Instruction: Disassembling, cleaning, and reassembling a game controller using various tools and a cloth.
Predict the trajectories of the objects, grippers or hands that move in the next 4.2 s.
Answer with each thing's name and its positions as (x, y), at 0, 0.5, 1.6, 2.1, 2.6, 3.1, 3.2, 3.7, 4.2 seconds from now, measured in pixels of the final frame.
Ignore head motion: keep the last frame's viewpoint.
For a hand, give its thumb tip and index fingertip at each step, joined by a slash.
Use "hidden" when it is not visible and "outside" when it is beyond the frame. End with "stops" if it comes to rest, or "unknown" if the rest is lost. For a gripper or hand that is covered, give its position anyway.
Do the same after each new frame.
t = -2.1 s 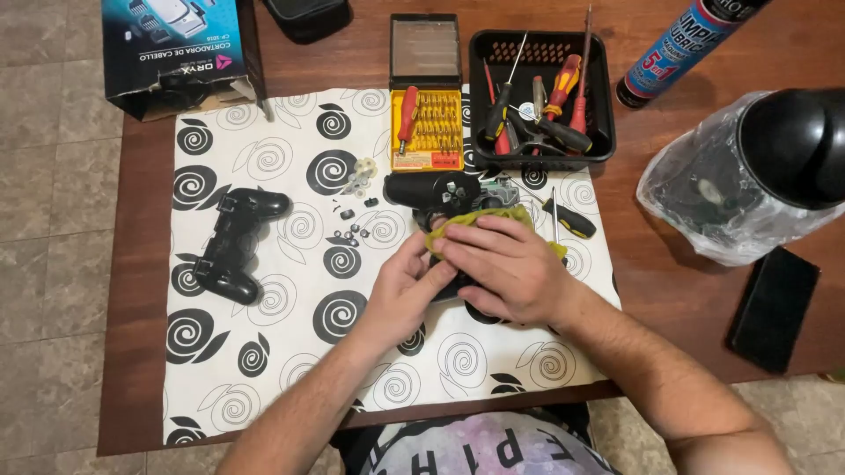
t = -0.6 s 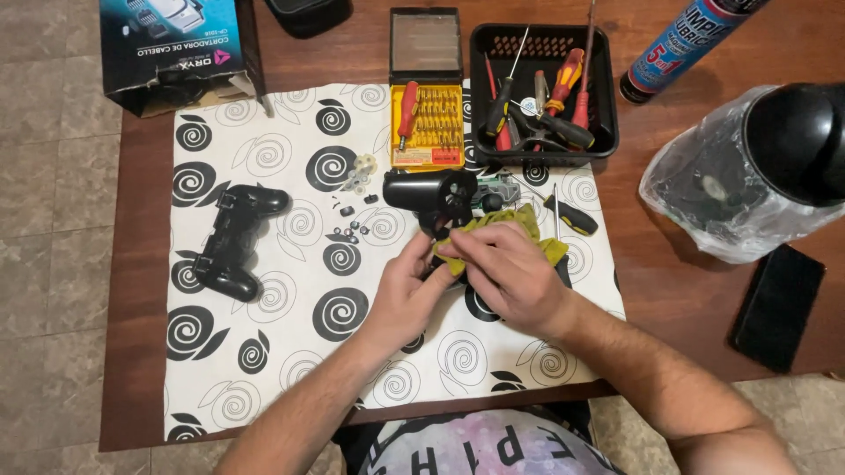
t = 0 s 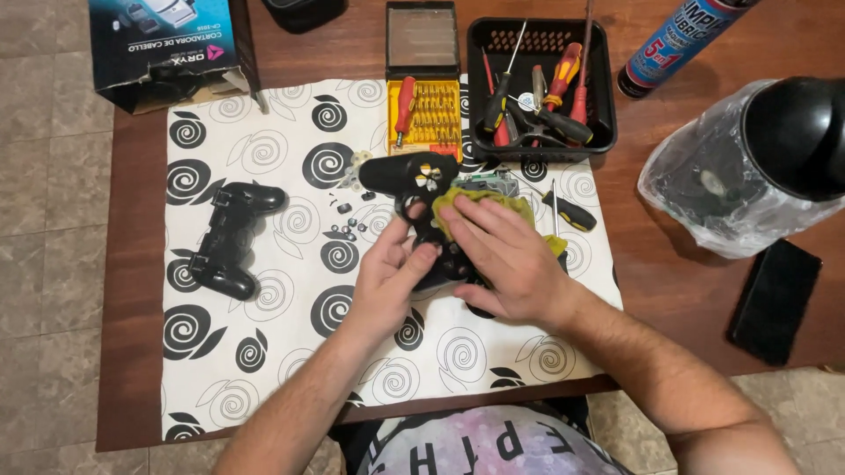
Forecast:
black controller front shell with button holes: (429, 222) (445, 229) (412, 208) (397, 204) (410, 203) (458, 233) (454, 233) stops
yellow-green cleaning cloth: (491, 211) (490, 205) (478, 247) (486, 246) (489, 251) (496, 238) (484, 217) (482, 221) (475, 241)
left hand: (431, 247)/(425, 197) (439, 255)/(440, 210) (405, 226)/(403, 188) (391, 219)/(387, 181) (413, 229)/(404, 185) (451, 255)/(456, 212) (455, 254)/(459, 212) (461, 255)/(459, 206) (468, 264)/(453, 207)
right hand: (449, 293)/(445, 220) (470, 261)/(464, 208) (478, 232)/(469, 215) (495, 222)/(493, 202) (500, 230)/(499, 211) (497, 214)/(494, 187) (483, 227)/(473, 207) (472, 235)/(456, 220) (466, 240)/(468, 218)

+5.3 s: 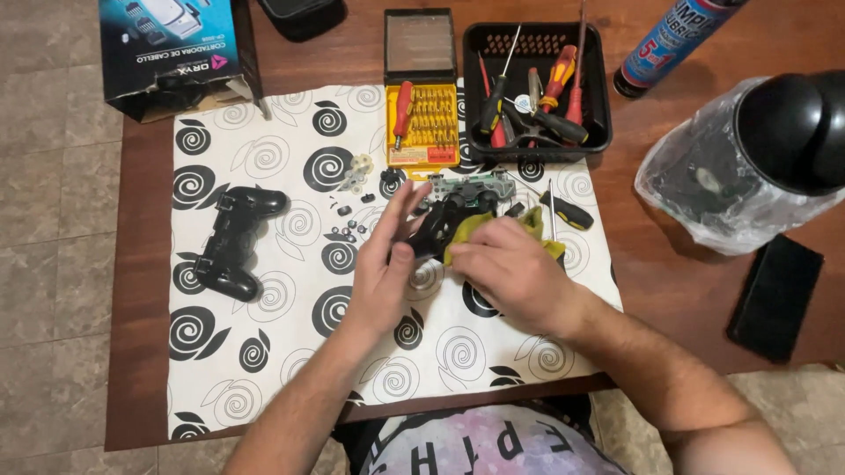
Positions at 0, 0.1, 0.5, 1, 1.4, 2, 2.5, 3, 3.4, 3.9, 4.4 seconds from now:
black controller front shell with button holes: (442, 224) (437, 224) (441, 224) (435, 217) (438, 222) (438, 201) (425, 203) (440, 213) (436, 208) (440, 212) (456, 214)
yellow-green cleaning cloth: (495, 232) (494, 232) (477, 242) (479, 241) (478, 246) (483, 265) (500, 241) (488, 261) stops
left hand: (405, 248)/(411, 186) (429, 244)/(421, 201) (432, 251)/(433, 221) (409, 231)/(414, 207) (426, 252)/(424, 217) (385, 233)/(385, 200) (364, 214)/(375, 189) (405, 237)/(412, 199) (386, 225)/(392, 195) (408, 250)/(412, 213) (444, 267)/(433, 215)
right hand: (454, 264)/(455, 268) (456, 262)/(457, 265) (453, 253)/(487, 241) (446, 257)/(455, 265) (442, 256)/(484, 251) (460, 250)/(504, 234) (515, 196)/(552, 187) (463, 230)/(484, 206) (461, 228)/(468, 228) (463, 223)/(501, 216) (475, 217)/(515, 230)

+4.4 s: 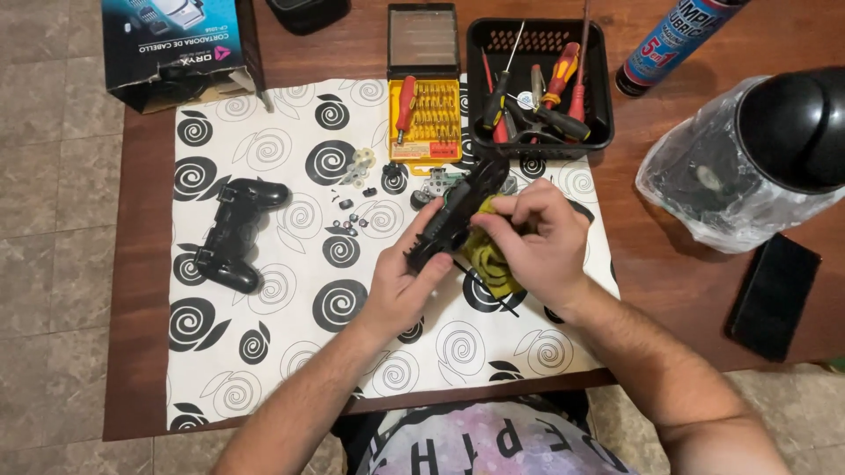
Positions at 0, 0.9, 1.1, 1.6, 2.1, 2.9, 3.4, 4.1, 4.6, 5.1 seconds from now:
black controller front shell with button holes: (458, 208) (438, 210) (435, 211) (457, 204) (454, 204) (413, 187) (424, 192) (434, 190) (437, 192) (447, 195)
yellow-green cleaning cloth: (491, 255) (484, 230) (477, 230) (486, 252) (483, 260) (495, 243) (517, 233) (566, 204) (544, 218) (568, 209)
left hand: (446, 261)/(435, 209) (416, 245)/(412, 206) (421, 244)/(413, 203) (452, 259)/(419, 215) (443, 253)/(419, 214) (352, 200)/(354, 180) (354, 202)/(369, 181) (369, 207)/(378, 187) (374, 210)/(382, 186) (405, 228)/(401, 208)
right hand: (477, 212)/(517, 225) (455, 238)/(474, 258) (448, 232)/(481, 247) (468, 219)/(517, 223) (459, 223)/(501, 214) (473, 274)/(486, 214) (529, 219)/(525, 194) (607, 174)/(612, 148) (519, 221)/(525, 181) (490, 230)/(489, 194)

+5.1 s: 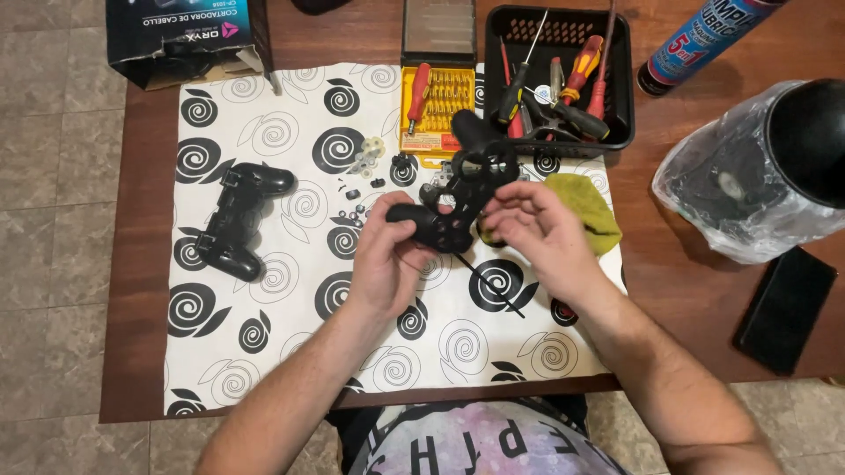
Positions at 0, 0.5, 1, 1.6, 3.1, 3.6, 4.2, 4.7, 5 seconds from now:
black controller front shell with button holes: (459, 189) (467, 211) (481, 221) (466, 202) (462, 218) (471, 204) (493, 179) stops
glossy black controller back shell: (242, 219) (242, 219) (242, 219) (242, 219) (291, 189) (337, 225) (420, 284) (402, 287) (407, 284)
left hand: (415, 221)/(411, 200) (452, 246)/(430, 203) (423, 213)/(421, 196) (407, 206)/(402, 183) (289, 227)/(243, 157) (327, 261)/(292, 177) (401, 307)/(412, 237) (381, 336)/(350, 237) (372, 326)/(343, 274)
right hand: (502, 227)/(502, 189) (493, 225)/(489, 180) (540, 192)/(510, 165) (487, 248)/(512, 154) (482, 250)/(494, 167) (487, 243)/(508, 163) (496, 221)/(543, 147) stops

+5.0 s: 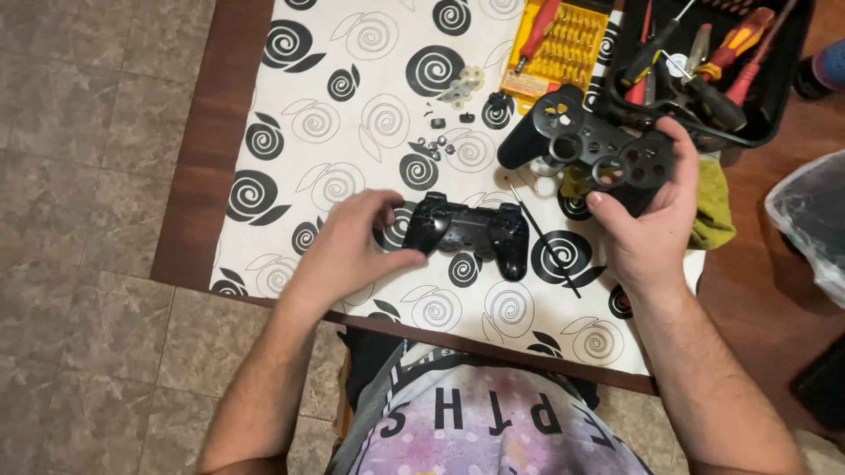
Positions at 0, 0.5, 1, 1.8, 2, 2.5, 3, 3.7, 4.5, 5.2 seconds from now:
black controller front shell with button holes: (590, 145) (588, 149) (588, 147) (586, 148) (575, 157) (560, 196) (361, 110) (306, 123) (312, 131) (312, 131)
glossy black controller back shell: (469, 231) (473, 231) (476, 231) (476, 227) (476, 226) (476, 226) (476, 226) (476, 226) (493, 231) (531, 180)
left hand: (424, 263)/(405, 204) (435, 257)/(422, 227) (437, 255)/(424, 227) (431, 243)/(420, 206) (450, 218)/(428, 161) (531, 221)/(556, 159) (372, 141)/(321, 94) (330, 148)/(274, 119) (471, 263)/(502, 197) (520, 186)/(509, 80)
right hand: (589, 189)/(662, 123) (586, 190)/(661, 126) (587, 190)/(661, 124) (586, 192)/(658, 126) (572, 205)/(649, 132) (554, 236)/(611, 147) (554, 228)/(592, 145) (547, 232)/(589, 144) (549, 221)/(576, 154) (577, 197)/(571, 183)

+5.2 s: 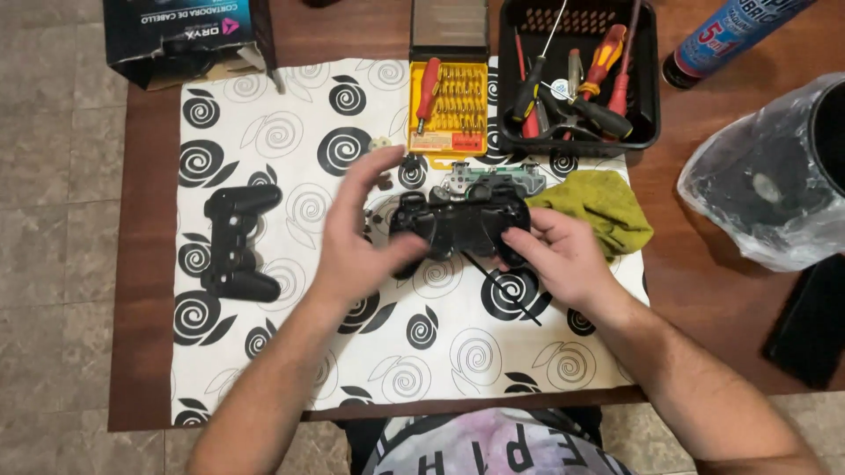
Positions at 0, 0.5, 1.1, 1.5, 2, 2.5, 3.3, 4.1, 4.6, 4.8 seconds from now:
glossy black controller back shell: (461, 226) (464, 225) (466, 225) (467, 227) (470, 230) (472, 237) (484, 201) stops
small black trigger button: hidden hidden hidden hidden hidden hidden hidden (344, 226) (368, 198) (369, 198)
left hand: (433, 252)/(399, 155) (387, 182)/(420, 181) (402, 199)/(416, 183) (414, 217)/(415, 186) (417, 221)/(417, 190) (418, 230)/(416, 190) (366, 213)/(356, 201) (356, 242)/(359, 226) (370, 216)/(371, 180) (375, 218)/(372, 180)
right hand: (506, 232)/(498, 220) (508, 230)/(503, 220) (508, 227)/(504, 223) (511, 227)/(509, 226) (509, 223)/(509, 224) (522, 227)/(513, 231) (529, 209)/(525, 205) (529, 209)/(527, 211) (526, 210)/(527, 198) (526, 211)/(526, 199)

